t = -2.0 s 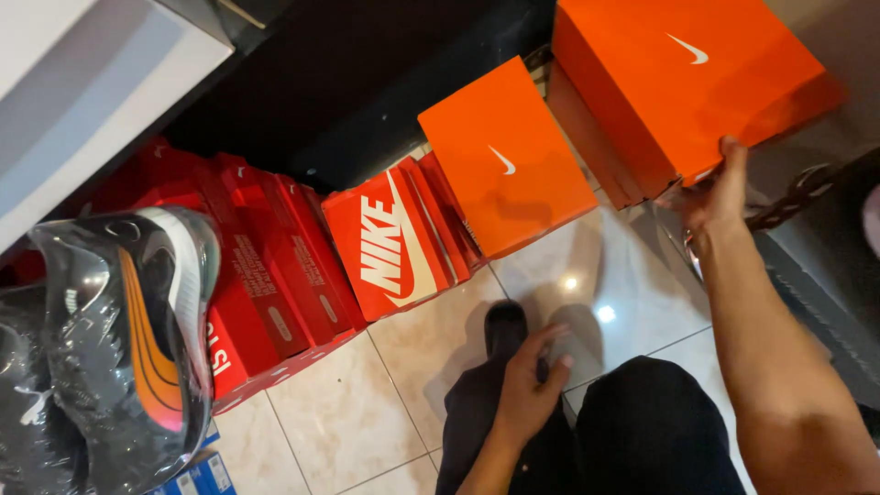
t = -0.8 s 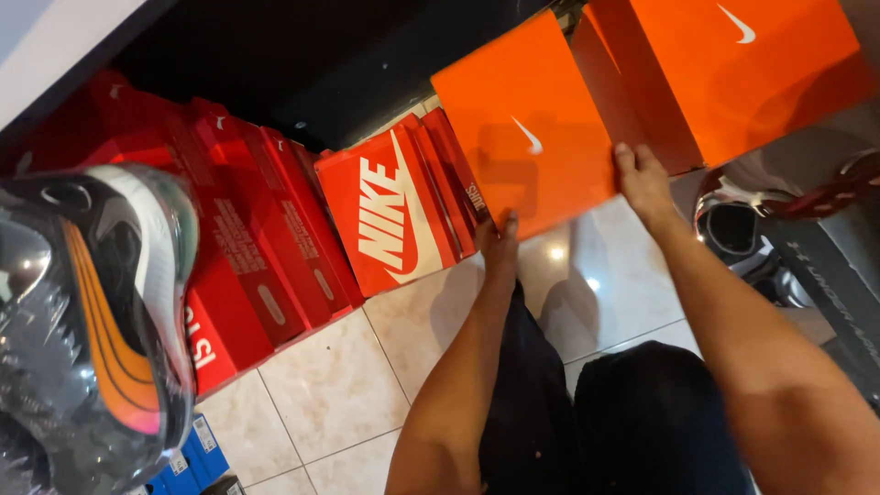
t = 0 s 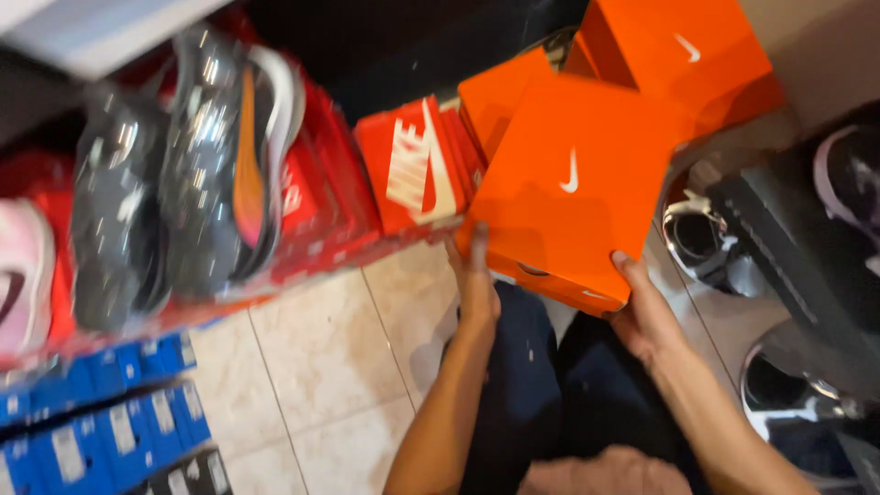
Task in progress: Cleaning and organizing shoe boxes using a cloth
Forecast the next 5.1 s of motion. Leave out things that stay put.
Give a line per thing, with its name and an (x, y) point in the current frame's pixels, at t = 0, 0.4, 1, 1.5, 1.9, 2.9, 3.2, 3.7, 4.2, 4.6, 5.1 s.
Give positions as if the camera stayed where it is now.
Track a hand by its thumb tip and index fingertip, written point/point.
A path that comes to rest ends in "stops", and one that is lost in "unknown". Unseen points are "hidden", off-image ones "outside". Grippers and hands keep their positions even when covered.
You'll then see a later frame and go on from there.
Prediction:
orange Nike shoe box: (571, 186) (559, 296) (555, 308) (563, 303) (561, 303) (576, 293) (593, 282) (583, 272) (571, 275) (667, 178) (713, 96)
pale pink cloth: (605, 476) (567, 465) (495, 349) (564, 276) (653, 256) (682, 260) (496, 302) (536, 465) stops
left hand: (484, 207)/(448, 219) (407, 262)/(425, 241) (420, 286)/(390, 255) (451, 272)/(419, 232) (456, 266)/(421, 226) (443, 254)/(430, 217) (402, 240)/(424, 213) (436, 249)/(429, 228) (444, 341)/(447, 323) (565, 247)/(541, 201) (675, 152)/(625, 104)
right hand: (616, 250)/(627, 244) (582, 487)/(566, 448) (464, 342)/(453, 294) (522, 286)/(558, 233) (603, 263)/(622, 214) (637, 261)/(677, 217) (476, 324)/(474, 284) (567, 418)/(566, 380) (643, 337)/(625, 323) (843, 263)/(734, 208) (779, 84)/(736, 74)

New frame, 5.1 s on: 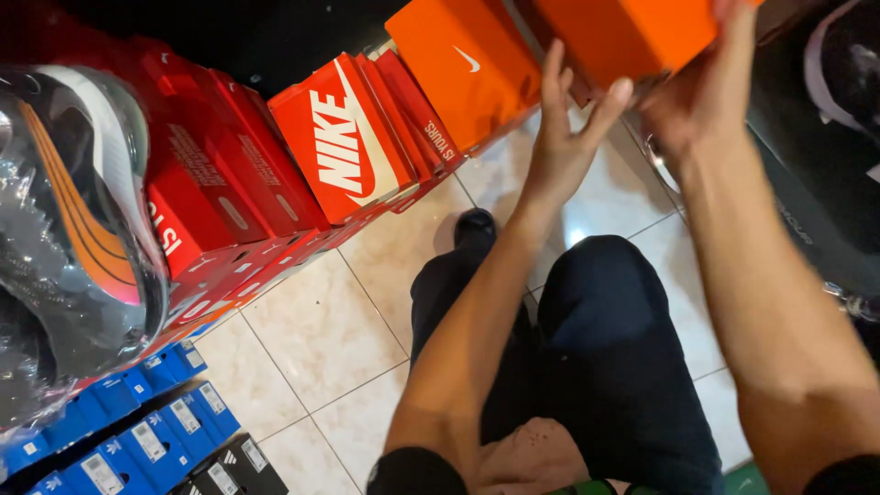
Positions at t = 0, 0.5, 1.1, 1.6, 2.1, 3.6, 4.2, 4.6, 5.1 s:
orange Nike shoe box: (646, 30) (685, 3) outside outside stops
orange Nike shoe box: (465, 66) (465, 66) (465, 66) (465, 66) (474, 96) (389, 346) (450, 423) (415, 467) (467, 401)
pale pink cloth: (533, 458) (533, 458) (533, 458) hidden hidden (489, 432) (503, 310) (563, 221) (426, 285)
left hand: (611, 110)/(548, 55) (492, 292)/(481, 260) (492, 276)/(478, 248) (500, 217)/(471, 211) (499, 177)/(474, 193) (348, 315)/(311, 270) (383, 316)/(349, 278) (369, 328)/(340, 282) (381, 299)/(381, 267)
right hand: outside outside outside (545, 121)/(557, 71) (563, 118)/(578, 132) (498, 450)/(490, 382) (487, 354)/(466, 306) (532, 264)/(534, 207) (410, 336)/(379, 301)

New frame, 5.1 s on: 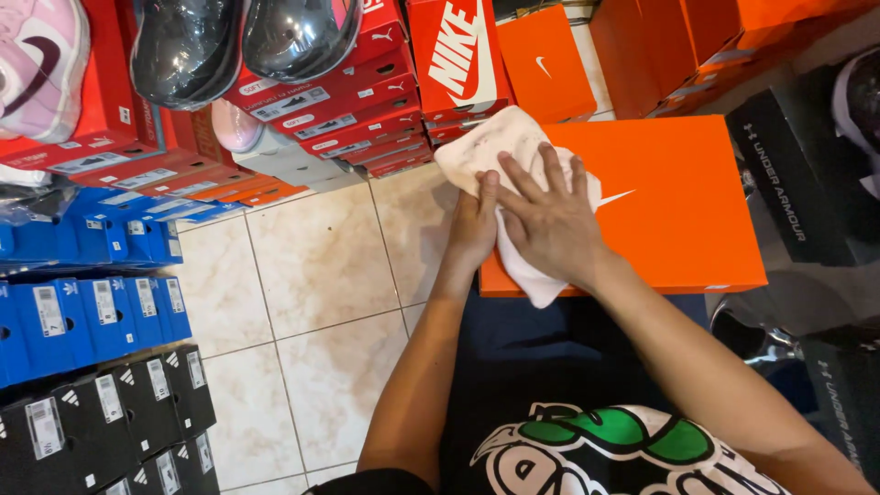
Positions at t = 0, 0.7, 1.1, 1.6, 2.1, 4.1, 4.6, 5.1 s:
orange Nike shoe box: (619, 206) (638, 200) (618, 205) (626, 195) (617, 178) outside (789, 5) hidden
pale pink cloth: (520, 193) (529, 189) (687, 210) (567, 379) stops
left hand: (497, 176)/(483, 168) (493, 168)/(491, 155) (490, 173)/(480, 150) (498, 147)/(478, 125) (472, 220)/(471, 213) outside (658, 180)/(643, 156) (649, 158)/(628, 145)
right hand: (513, 213)/(493, 178) (510, 212)/(523, 155) (696, 226)/(687, 186) (587, 309)/(580, 286) (652, 262)/(632, 260) outside/(857, 14) (645, 111)/(662, 80) (592, 103)/(586, 100)

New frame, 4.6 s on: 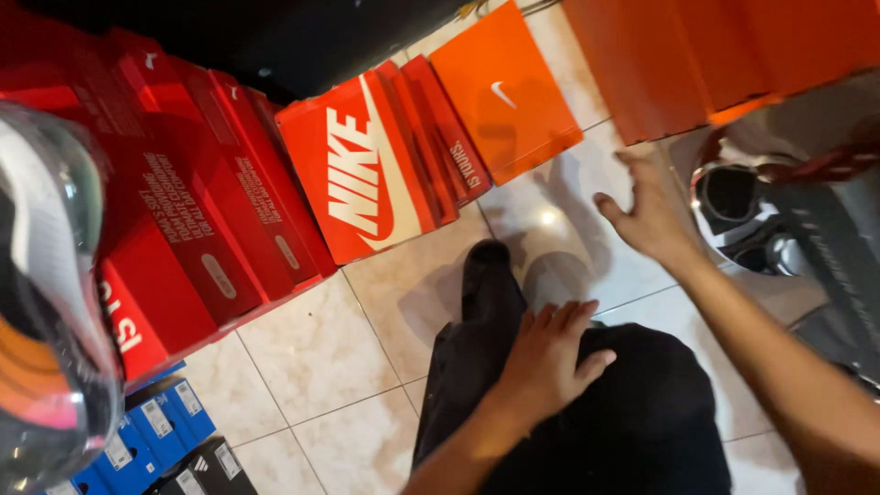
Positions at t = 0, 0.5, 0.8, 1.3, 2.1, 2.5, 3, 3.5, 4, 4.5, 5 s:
orange Nike shoe box: (505, 94) (505, 90) (506, 117) (526, 175) (526, 186) (515, 305) (500, 447) (512, 484) (514, 479) (526, 445) (534, 436)
pale pink cloth: outside outside outside outside outside outside outside (482, 474) (657, 465) (342, 492) outside
left hand: (612, 355)/(596, 305) (598, 327)/(578, 282) (591, 313)/(576, 275) (591, 320)/(572, 281) (578, 353)/(564, 317) outside/(456, 443) outside/(321, 444) outside/(306, 477) outside/(315, 451) outside/(307, 430) outside/(324, 414)
right hand: (610, 192)/(630, 148) (564, 116)/(558, 105) (571, 154)/(572, 135) (571, 175)/(566, 178) (558, 224)/(602, 192) (568, 424)/(588, 337) outside outside/(432, 460) (581, 468)/(596, 411) outside/(349, 447) (428, 485)/(443, 432)

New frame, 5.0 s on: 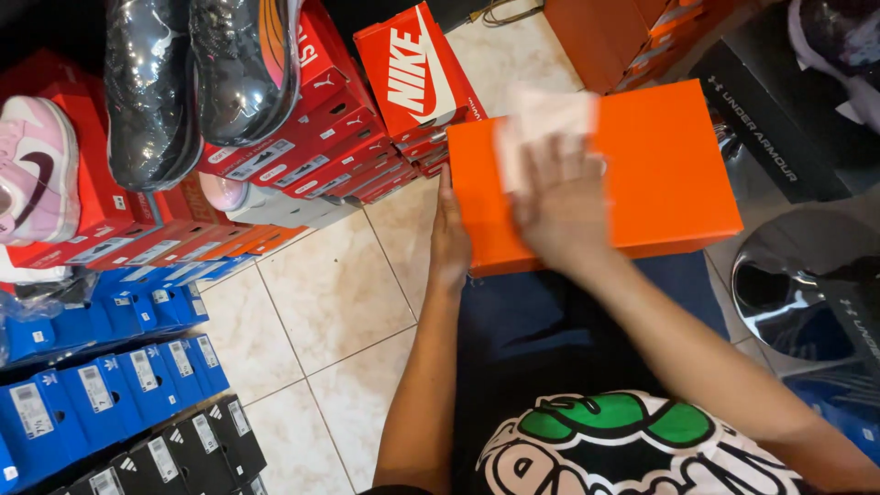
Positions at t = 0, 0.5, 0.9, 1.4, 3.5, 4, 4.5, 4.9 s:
orange Nike shoe box: (594, 179) (588, 175) (572, 188) (603, 79) outside outside hidden hidden
pale pink cloth: (547, 151) (520, 344) (548, 347) (548, 347) (548, 347) (548, 347) (548, 347) (526, 338)
left hand: (447, 184)/(447, 162) (465, 180)/(446, 168) (478, 241)/(431, 221) (510, 194)/(508, 146) outside (629, 115)/(622, 95) (518, 235)/(488, 191) (444, 148)/(449, 146)
right hand: (526, 197)/(536, 151) (558, 361)/(542, 338) (562, 258)/(578, 255) (709, 113)/(688, 107) unknown

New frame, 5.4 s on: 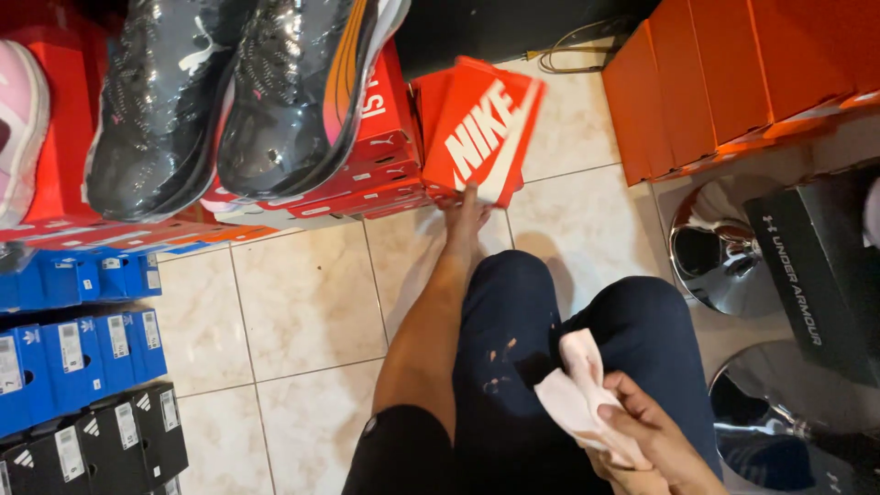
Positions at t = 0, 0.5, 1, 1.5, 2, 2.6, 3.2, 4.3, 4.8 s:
red Nike shoe box with large white logo: (483, 131) (539, 169) (618, 393) (634, 414) (636, 382) (646, 397) (643, 386) outside outside
pale pink cloth: (591, 406) (711, 394) (551, 345) (677, 352) (600, 332) (562, 348) outside hidden hidden
left hand: (468, 184)/(467, 194) (468, 202)/(469, 189) (502, 365)/(480, 329) (513, 356)/(501, 310) (513, 344)/(505, 310) (497, 265)/(532, 235) (513, 288)/(515, 279) outside outside
right hand: (605, 415)/(598, 393) (742, 391)/(694, 394) (526, 374)/(531, 321) (637, 358)/(669, 302) (586, 360)/(580, 304) (553, 381)/(546, 330) (617, 454)/(608, 408) outside outside

